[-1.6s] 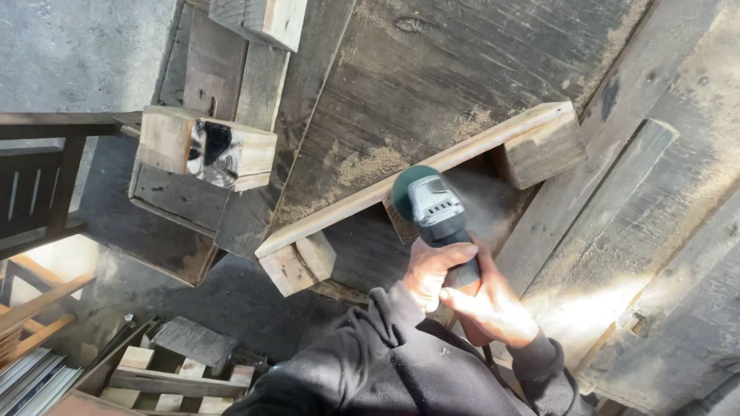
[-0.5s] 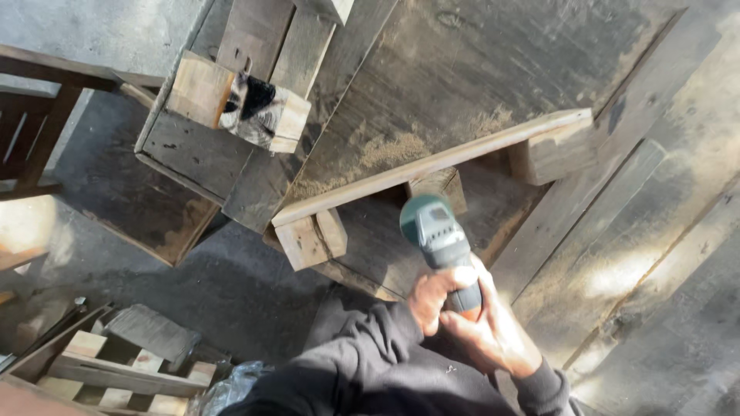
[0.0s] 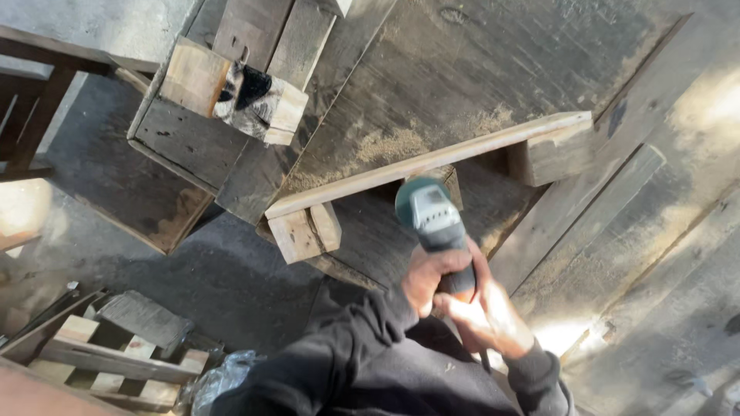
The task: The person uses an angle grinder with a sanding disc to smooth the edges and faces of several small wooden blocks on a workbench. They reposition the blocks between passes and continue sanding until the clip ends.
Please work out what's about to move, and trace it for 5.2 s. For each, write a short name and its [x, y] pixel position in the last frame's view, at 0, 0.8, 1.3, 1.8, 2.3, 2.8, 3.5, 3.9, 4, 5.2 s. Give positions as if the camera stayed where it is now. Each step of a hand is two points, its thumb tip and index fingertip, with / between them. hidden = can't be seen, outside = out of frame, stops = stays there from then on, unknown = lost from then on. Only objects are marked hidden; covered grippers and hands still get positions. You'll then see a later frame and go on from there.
angle grinder with green sanding disc: [443, 239] [469, 244] [468, 240] [464, 235] [477, 256] [478, 253] [451, 268] [470, 264] stops
left hand: [464, 263]/[471, 260] [488, 265]/[490, 253] [479, 261]/[486, 258] [483, 258]/[486, 255] [500, 272]/[499, 264] [500, 277]/[500, 273] [467, 291]/[471, 271] [487, 288]/[489, 273] [491, 288]/[493, 274] [491, 285]/[498, 277]
right hand: [443, 304]/[458, 242] [460, 301]/[489, 247] [461, 302]/[484, 248] [461, 300]/[484, 240] [472, 312]/[493, 259] [469, 316]/[486, 276] [443, 324]/[469, 265] [460, 319]/[493, 268] [463, 318]/[495, 266] [466, 321]/[499, 265]

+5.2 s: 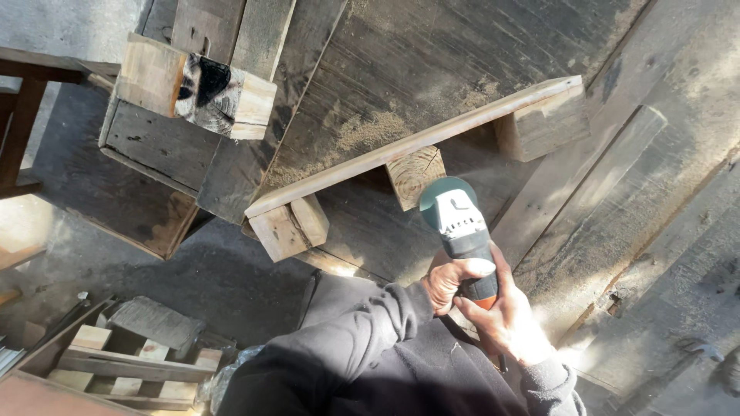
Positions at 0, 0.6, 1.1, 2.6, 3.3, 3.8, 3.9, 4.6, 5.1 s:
angle grinder with green sanding disc: [466, 242] [449, 236] [445, 230] [546, 203] [567, 179] [548, 194] [550, 209] [528, 207] [533, 247]
left hand: [485, 266]/[493, 256] [469, 259]/[474, 246] [467, 262]/[475, 255] [574, 220]/[567, 213] [596, 195]/[593, 191] [576, 210]/[573, 205] [584, 223]/[576, 213] [558, 222]/[548, 211] [554, 269]/[554, 257]
right hand: [461, 304]/[493, 244] [445, 301]/[462, 247] [441, 297]/[459, 247] [537, 263]/[564, 212] [558, 240]/[595, 187] [545, 254]/[570, 201] [545, 268]/[570, 215] [520, 266]/[543, 209] [521, 298]/[551, 250]

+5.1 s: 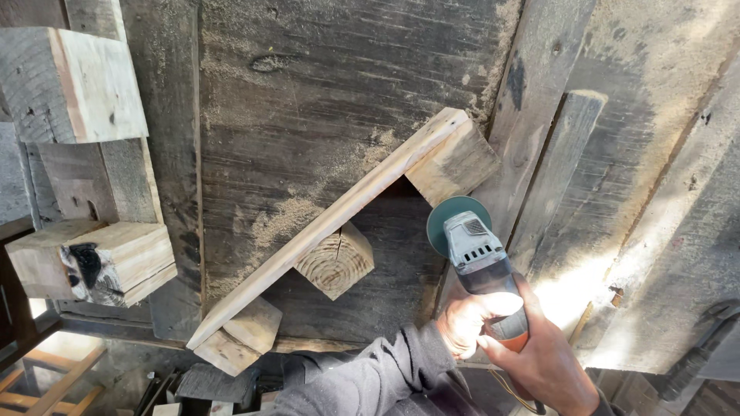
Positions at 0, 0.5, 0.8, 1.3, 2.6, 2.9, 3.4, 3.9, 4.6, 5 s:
angle grinder with green sanding disc: [486, 275] [481, 266] [526, 241] [503, 249] [511, 208] [528, 215] [523, 209] [512, 241] [527, 230] [492, 208]
left hand: [508, 301]/[508, 283] [503, 293]/[503, 272] [550, 271]/[551, 262] [530, 278]/[529, 269] [546, 233]/[543, 222] [565, 239]/[564, 233] [559, 232]/[555, 219] [546, 265]/[541, 249] [560, 256]/[560, 243] [524, 230]/[524, 215]
right hand: [482, 338]/[509, 269] [481, 332]/[510, 264] [510, 309]/[539, 273] [494, 325]/[526, 266] [513, 286]/[536, 218] [521, 291]/[546, 229] [520, 285]/[550, 210] [507, 311]/[538, 241] [523, 301]/[551, 249] [494, 283]/[527, 208]

